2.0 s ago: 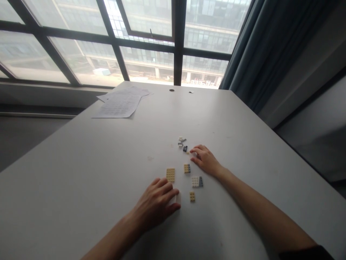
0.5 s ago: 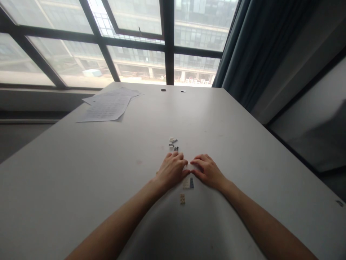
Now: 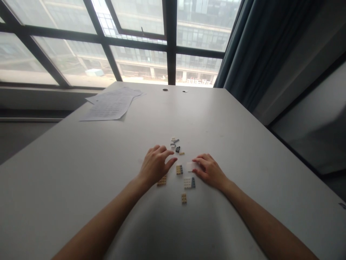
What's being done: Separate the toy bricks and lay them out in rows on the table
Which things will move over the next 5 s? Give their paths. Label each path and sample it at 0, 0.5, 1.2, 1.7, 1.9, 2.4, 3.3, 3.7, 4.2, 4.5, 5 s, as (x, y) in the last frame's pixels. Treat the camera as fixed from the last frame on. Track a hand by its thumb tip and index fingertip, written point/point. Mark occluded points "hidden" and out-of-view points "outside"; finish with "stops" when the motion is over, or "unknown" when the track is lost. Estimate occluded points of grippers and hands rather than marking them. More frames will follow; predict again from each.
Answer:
small white brick: (173, 145) (173, 145) (172, 146) (170, 149) (168, 151) (164, 150) (183, 174) (184, 175) (186, 175) (187, 175) (202, 171)
left hand: (176, 159)/(174, 155) (168, 156)/(167, 153) (173, 147)/(174, 147) (169, 150)/(170, 151) (167, 151)/(168, 152) (164, 152)/(164, 147) (184, 175)/(181, 174) (182, 174)/(182, 174) (186, 179)/(185, 173) (186, 179)/(186, 175) (163, 170)/(163, 169)
right hand: (194, 169)/(192, 162) (191, 171)/(190, 163) (191, 171)/(190, 164) (191, 170)/(190, 164) (191, 170)/(190, 164) (192, 170)/(190, 163) (186, 178)/(185, 176) (189, 177)/(186, 177) (189, 175)/(187, 180) (187, 178)/(186, 175) (204, 170)/(202, 171)

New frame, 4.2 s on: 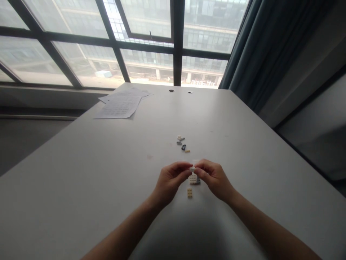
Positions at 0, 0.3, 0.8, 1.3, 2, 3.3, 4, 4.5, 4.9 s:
small white brick: (193, 169) (194, 169) (206, 168) stops
square black brick: hidden hidden hidden hidden (182, 148) (189, 166) (189, 169) (192, 170) (208, 177)
left hand: (193, 172)/(192, 167) (192, 173)/(193, 170) (171, 165)/(171, 163) (169, 163)/(169, 162) (185, 149)/(185, 145) (188, 166)/(190, 163) (188, 165)/(187, 172) (186, 164)/(186, 172) (182, 163)/(180, 168)
right hand: (195, 169)/(193, 174) (193, 172)/(192, 170) (209, 167)/(207, 168) (207, 171)/(205, 167) (207, 171)/(205, 166) (192, 171)/(191, 165) (192, 169)/(191, 164) (196, 171)/(194, 168) (210, 177)/(209, 176)

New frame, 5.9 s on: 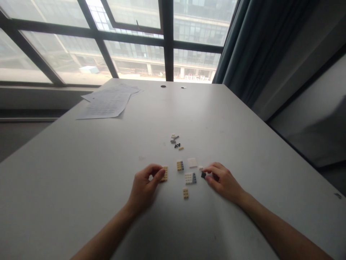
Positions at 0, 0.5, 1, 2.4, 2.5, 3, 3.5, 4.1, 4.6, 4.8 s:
short gray brick: (173, 142) (173, 142) (173, 142) (171, 144) (170, 143) (167, 145) (167, 145) (162, 150) (164, 161) (180, 187)
short gray brick: (173, 141) (173, 141) (173, 141) (173, 142) (173, 142) (170, 145) (170, 145) (183, 150) (197, 159) (203, 181)
left hand: (164, 170)/(163, 173) (162, 168)/(161, 171) (169, 145)/(171, 141) (171, 145)/(171, 145) (170, 145)/(171, 145) (164, 145)/(168, 141) (168, 147)/(168, 145) (160, 152)/(166, 150) (167, 166)/(166, 161) (179, 191)/(180, 185)
right hand: (207, 177)/(203, 173) (207, 176)/(203, 173) (209, 172)/(205, 171) (174, 146)/(172, 141) (173, 145)/(170, 142) (170, 146)/(172, 145) (172, 146)/(169, 145) (186, 151)/(183, 151) (200, 161)/(197, 159) (206, 185)/(203, 180)

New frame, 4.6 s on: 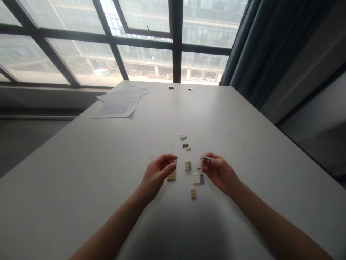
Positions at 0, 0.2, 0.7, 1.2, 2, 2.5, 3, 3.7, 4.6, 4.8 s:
short gray brick: (175, 160) (189, 186) (209, 190) stops
short gray brick: (207, 160) (212, 181) (213, 192) stops
small black connector piece: (184, 146) (184, 146) (184, 146) (184, 146) (184, 146) (184, 146) (180, 147) (179, 147) (191, 224) (194, 234)
small black connector piece: (187, 145) (187, 145) (187, 145) (187, 145) (187, 145) (187, 145) (186, 146) (181, 146) (180, 148) (180, 148)
left hand: (177, 165)/(176, 160) (188, 190)/(189, 184) (209, 197)/(209, 192) (211, 196)/(210, 188) (182, 151)/(183, 145) (182, 147)/(185, 146) (178, 149)/(180, 146) (178, 149)/(179, 143) (184, 214)/(185, 195) (198, 244)/(194, 223)
right hand: (210, 162)/(206, 160) (214, 186)/(211, 180) (218, 194)/(213, 189) (219, 194)/(213, 188) (220, 184)/(217, 179) (208, 160)/(206, 156) (189, 147)/(187, 147) (182, 146)/(180, 146) (198, 162)/(197, 160) (204, 162)/(203, 160)

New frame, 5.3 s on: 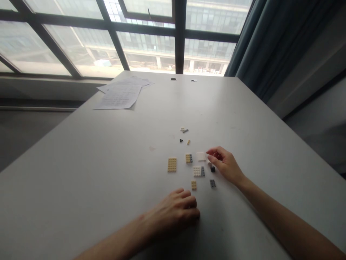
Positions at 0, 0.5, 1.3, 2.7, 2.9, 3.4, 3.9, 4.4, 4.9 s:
small black connector piece: (181, 173) (173, 140) (175, 141) (174, 131) (175, 140) (178, 144) stops
small black connector piece: (181, 141) (181, 141) (181, 141) (182, 130) (181, 140) (180, 144) stops
left hand: (199, 221)/(196, 221) (171, 141)/(174, 140) (173, 139)/(176, 139) (172, 131)/(175, 132) (176, 141)/(177, 140) (177, 146)/(179, 145) stops
right hand: (209, 156)/(207, 155) (202, 148)/(201, 147) (182, 143)/(179, 139) (184, 130)/(182, 132) (182, 142)/(180, 141) (182, 145)/(179, 144) (196, 144)/(193, 140) (213, 150)/(211, 148) (214, 148)/(211, 147)

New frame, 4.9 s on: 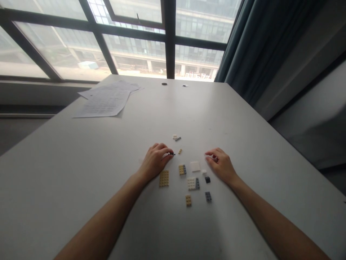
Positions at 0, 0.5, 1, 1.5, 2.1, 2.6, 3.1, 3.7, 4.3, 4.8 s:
small black connector piece: (172, 153) (176, 172) (213, 189) (213, 187) stops
small black connector piece: (175, 154) (178, 174) (215, 188) (217, 185) stops
long narrow gray brick: (178, 139) (178, 139) (178, 139) (178, 139) (178, 139) (186, 143) (196, 149) (195, 172) (199, 168) (206, 167)
left hand: (172, 155)/(173, 154) (176, 175)/(178, 172) (214, 192)/(212, 190) (216, 185)/(213, 188) (200, 155)/(200, 152) (180, 138)/(180, 139) (194, 150)/(194, 151) (195, 173)/(187, 168) (196, 174)/(189, 168) (191, 185)/(194, 184)
right hand: (209, 157)/(205, 156) (209, 157)/(207, 157) (212, 155)/(210, 154) (212, 154)/(210, 153) (212, 154)/(210, 154) (212, 154)/(210, 154) (213, 152)/(211, 151) (195, 176)/(197, 175) (203, 170)/(196, 164) (205, 173)/(204, 164)

